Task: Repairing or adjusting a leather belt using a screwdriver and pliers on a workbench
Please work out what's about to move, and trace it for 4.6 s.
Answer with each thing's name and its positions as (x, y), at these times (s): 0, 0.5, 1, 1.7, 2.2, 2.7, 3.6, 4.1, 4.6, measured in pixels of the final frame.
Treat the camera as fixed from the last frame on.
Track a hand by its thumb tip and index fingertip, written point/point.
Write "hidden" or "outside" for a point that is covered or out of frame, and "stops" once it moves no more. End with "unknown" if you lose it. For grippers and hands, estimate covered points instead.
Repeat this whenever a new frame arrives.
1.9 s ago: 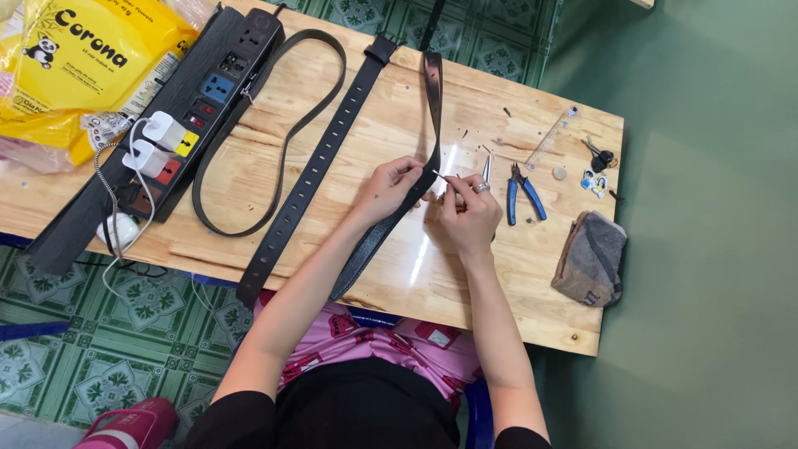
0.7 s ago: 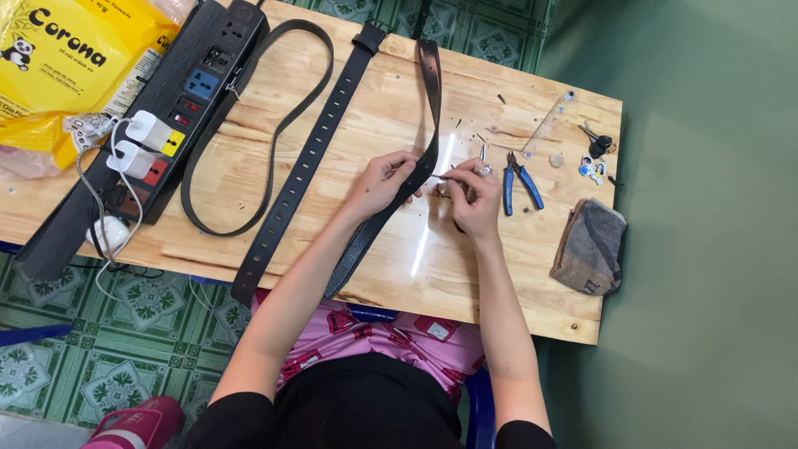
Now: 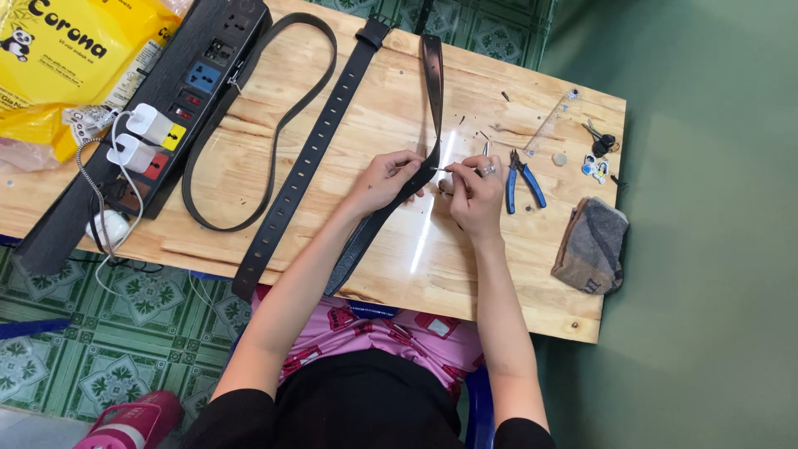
black leather belt strap: (419, 178) (421, 176) (420, 173) (415, 170) (406, 165) (401, 156) (436, 112) stops
small green-handled screwdriver: (458, 171) (462, 171) (456, 171) (436, 185) (466, 180) (438, 181) (439, 197) stops
blue-handled cutting pliers: (520, 178) (520, 178) (520, 178) (520, 178) (520, 178) (520, 178) (483, 136) (472, 139) (473, 137)
left hand: (421, 162)/(430, 166) (420, 161)/(431, 163) (418, 158)/(428, 160) (416, 155)/(420, 155) (407, 147)/(413, 150) (409, 150)/(407, 145) (450, 119)/(440, 110) (456, 116)/(446, 114) (453, 109)/(442, 101)
right hand: (455, 169)/(445, 172) (455, 169)/(447, 168) (453, 169)/(446, 169) (430, 177)/(425, 176) (457, 171)/(452, 171) (432, 183)/(438, 179) (476, 148)/(486, 115) (459, 140)/(475, 117) (461, 135)/(477, 116)

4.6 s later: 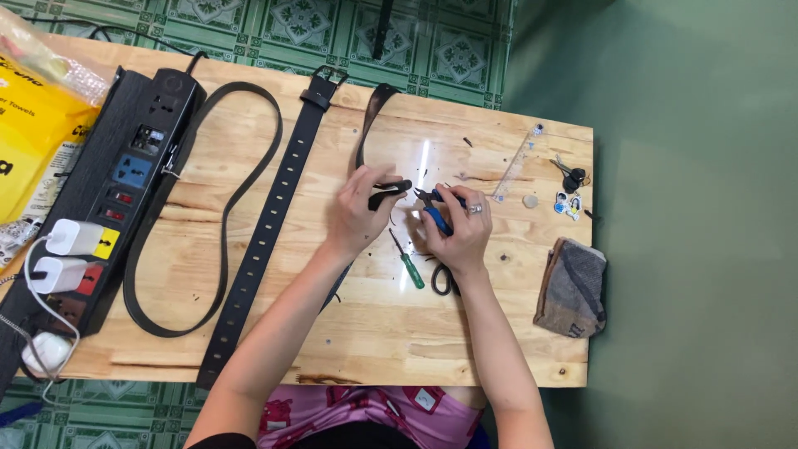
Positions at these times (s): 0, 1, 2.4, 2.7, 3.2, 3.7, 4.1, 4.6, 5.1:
left hand: (409, 186)/(396, 180) (401, 185)/(405, 196) (400, 190)/(402, 195) (397, 194)/(400, 200) (397, 198)/(398, 199) (403, 198)/(399, 193) (406, 197)/(398, 188) (407, 198)/(406, 189) (403, 197)/(408, 191)

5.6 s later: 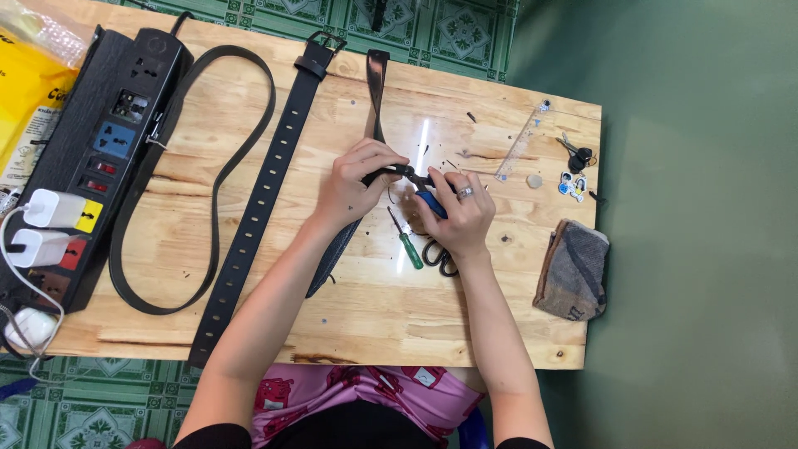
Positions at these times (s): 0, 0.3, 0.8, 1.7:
left hand: (403, 171)/(406, 166) (402, 168)/(403, 160) (394, 160)/(401, 165) (384, 161)/(396, 159)

